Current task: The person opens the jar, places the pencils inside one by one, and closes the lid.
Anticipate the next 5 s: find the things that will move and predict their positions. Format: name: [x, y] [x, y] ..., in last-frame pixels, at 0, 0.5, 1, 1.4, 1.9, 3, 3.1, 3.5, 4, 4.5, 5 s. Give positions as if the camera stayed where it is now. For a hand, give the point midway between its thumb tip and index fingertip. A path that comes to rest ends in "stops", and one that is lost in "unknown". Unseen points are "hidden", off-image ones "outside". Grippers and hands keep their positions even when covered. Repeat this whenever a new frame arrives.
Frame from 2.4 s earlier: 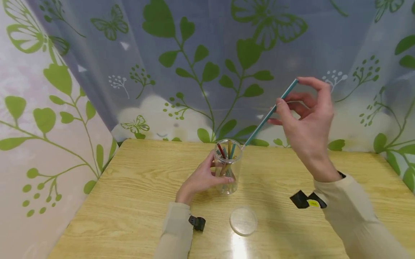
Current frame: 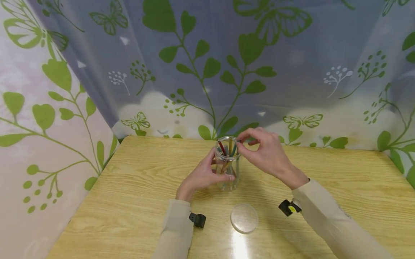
clear round jar lid: [244, 218] [244, 218] [244, 218] [244, 218] [244, 218] [245, 219] [246, 216] [266, 163] [236, 144] [230, 147] [230, 148]
right hand: [237, 143] [234, 144] [235, 142] [250, 150] [256, 178] [242, 218] [244, 215] [262, 165] [239, 149] [230, 150] [230, 150]

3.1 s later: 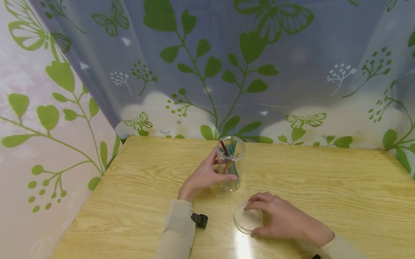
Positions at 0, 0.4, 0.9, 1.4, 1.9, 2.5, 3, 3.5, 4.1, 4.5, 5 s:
clear round jar lid: [248, 217] [268, 163] [237, 143] [232, 146] stops
right hand: [246, 215] [265, 165] [241, 149] [232, 150] [232, 149] [236, 149] [236, 146] [236, 147] [236, 147] [233, 151] [233, 149]

